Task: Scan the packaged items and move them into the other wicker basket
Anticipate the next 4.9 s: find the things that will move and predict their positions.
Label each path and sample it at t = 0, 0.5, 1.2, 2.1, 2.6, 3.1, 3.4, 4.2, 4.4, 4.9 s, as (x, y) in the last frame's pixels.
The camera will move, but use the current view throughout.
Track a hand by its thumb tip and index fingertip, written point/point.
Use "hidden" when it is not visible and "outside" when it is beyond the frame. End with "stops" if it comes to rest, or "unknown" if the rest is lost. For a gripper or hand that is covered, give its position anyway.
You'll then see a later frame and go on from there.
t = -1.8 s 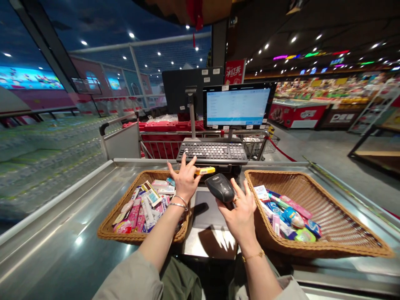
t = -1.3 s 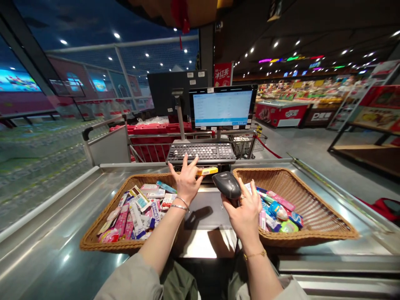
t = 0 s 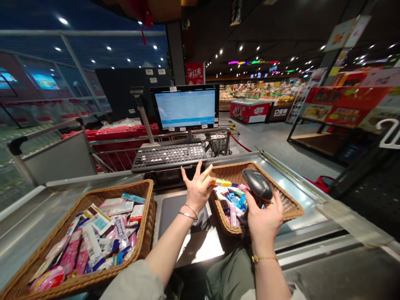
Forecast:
black handheld barcode scanner: (258, 185) (271, 186) (251, 184) (177, 190) (160, 196) (155, 199) stops
slim yellow candy pack: (223, 182) (239, 182) hidden (242, 199) stops
slim white candy pack with blue end: (92, 245) (92, 245) (92, 245) (92, 245) (92, 245) (92, 245) (92, 245) (92, 245) (92, 245) (102, 239)
left hand: (215, 182)/(215, 182) (229, 185)/(232, 180) (213, 192)/(208, 174) (152, 205)/(146, 187) (122, 220)/(119, 202) (92, 242)/(101, 225) (85, 250)/(99, 233) (91, 245)/(101, 238) (97, 244)/(104, 236) (105, 238)/(111, 232)
right hand: (247, 191)/(255, 192) (260, 190)/(267, 192) (240, 190)/(251, 190) (170, 202)/(180, 194) (153, 208)/(162, 200) (149, 211)/(157, 203) stops

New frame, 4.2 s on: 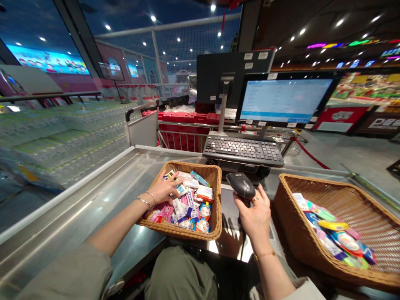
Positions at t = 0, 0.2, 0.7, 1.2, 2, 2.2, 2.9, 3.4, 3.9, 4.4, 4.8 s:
black handheld barcode scanner: (241, 186) (240, 186) (241, 186) (241, 186) (242, 187) (243, 188) (242, 192) (240, 193) (240, 193) (260, 192) (288, 194)
slim white candy pack with blue end: (179, 208) (179, 208) (187, 202) (201, 193) (217, 173) (220, 172) (222, 170) (223, 169) (222, 168) (233, 169) (249, 171)
left hand: (172, 201)/(179, 199) (176, 203)/(180, 199) (181, 201)/(185, 198) (191, 194)/(192, 190) (209, 179)/(207, 173) (213, 178)/(212, 172) (215, 177)/(215, 171) (216, 176)/(215, 170) (215, 176)/(215, 169) (228, 177)/(226, 170) (246, 179)/(243, 171)
right hand: (236, 196)/(240, 191) (237, 196)/(239, 191) (236, 195)/(239, 190) (236, 195)/(240, 189) (239, 197)/(243, 192) (241, 198)/(244, 192) (240, 203)/(243, 199) (240, 203)/(243, 199) (241, 204)/(243, 201) (258, 203)/(262, 199) (285, 206)/(292, 196)

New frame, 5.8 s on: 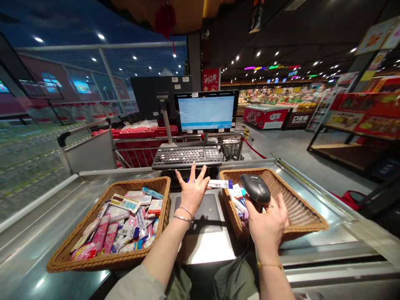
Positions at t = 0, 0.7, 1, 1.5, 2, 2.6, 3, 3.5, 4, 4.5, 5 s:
black handheld barcode scanner: (256, 190) (291, 195) (291, 195) (275, 192) (226, 188) (189, 191) (178, 193) (172, 195) (168, 195) stops
slim white candy pack with blue end: (219, 183) (245, 191) (246, 207) stops
left hand: (211, 186)/(210, 179) (235, 195)/(244, 191) (238, 194)/(245, 181) (227, 196)/(224, 178) (196, 198)/(192, 180) (158, 204)/(156, 188) (133, 210)/(132, 193) (118, 212)/(123, 195) (116, 209)/(123, 194) (123, 206)/(126, 197) (126, 203)/(127, 196)
right hand: (247, 198)/(257, 195) (279, 199)/(286, 205) (279, 200)/(285, 205) (264, 197)/(273, 199) (218, 197)/(227, 193) (185, 202)/(192, 195) (175, 204)/(181, 196) (167, 205)/(174, 198) (164, 205)/(170, 199) stops

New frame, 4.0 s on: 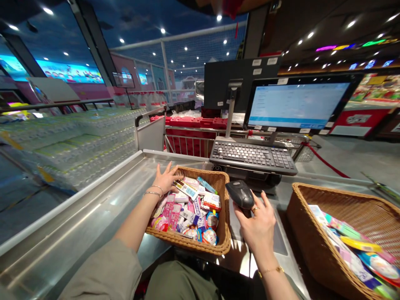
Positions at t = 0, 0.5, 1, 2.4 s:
flat gold, white and blue box: (186, 189) (188, 188) (192, 187) (219, 183)
left hand: (178, 190)/(183, 178) (183, 189)/(184, 180) (187, 187)/(187, 180) (209, 188)/(207, 180)
right hand: (238, 205)/(241, 199) (234, 204)/(238, 199) (236, 205)/(239, 200) (240, 213)/(243, 209)

